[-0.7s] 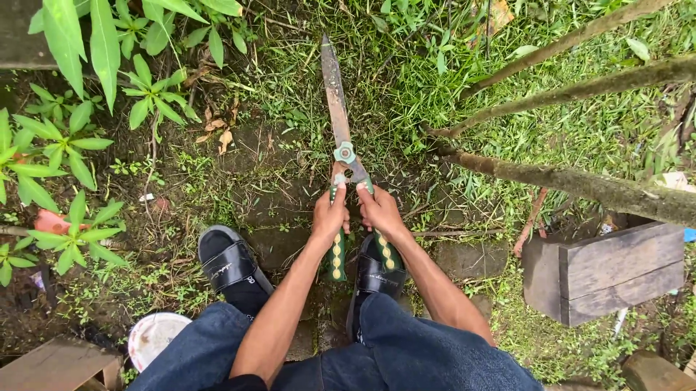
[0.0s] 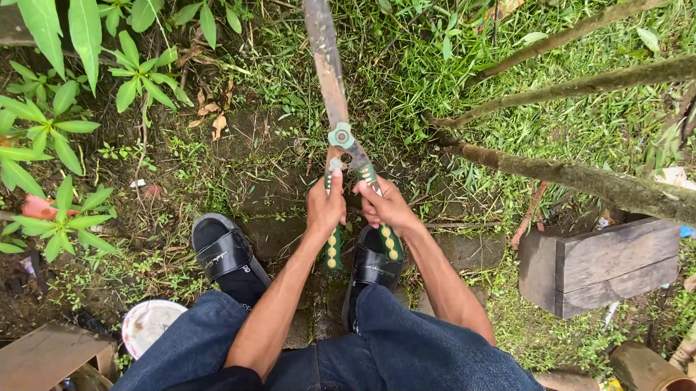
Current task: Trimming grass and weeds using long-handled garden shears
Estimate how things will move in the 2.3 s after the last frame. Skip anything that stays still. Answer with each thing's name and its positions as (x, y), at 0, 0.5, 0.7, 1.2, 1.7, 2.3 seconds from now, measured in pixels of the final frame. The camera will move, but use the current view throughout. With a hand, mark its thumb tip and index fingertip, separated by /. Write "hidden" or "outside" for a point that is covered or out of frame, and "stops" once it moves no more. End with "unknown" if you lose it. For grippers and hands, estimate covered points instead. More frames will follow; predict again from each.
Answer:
green-handled garden shears: (341, 137) (362, 140) (353, 145) (348, 149) (348, 153) (333, 156)
left hand: (336, 174)/(345, 191) (374, 154)/(350, 164) (369, 148)/(347, 165) (362, 152)/(336, 162) (362, 154)/(333, 165) (348, 157)/(325, 172)
right hand: (363, 184)/(356, 186) (377, 189)/(368, 199) (368, 194)/(365, 203) (360, 196)/(360, 206) (362, 199)/(362, 212) (360, 201)/(366, 209)

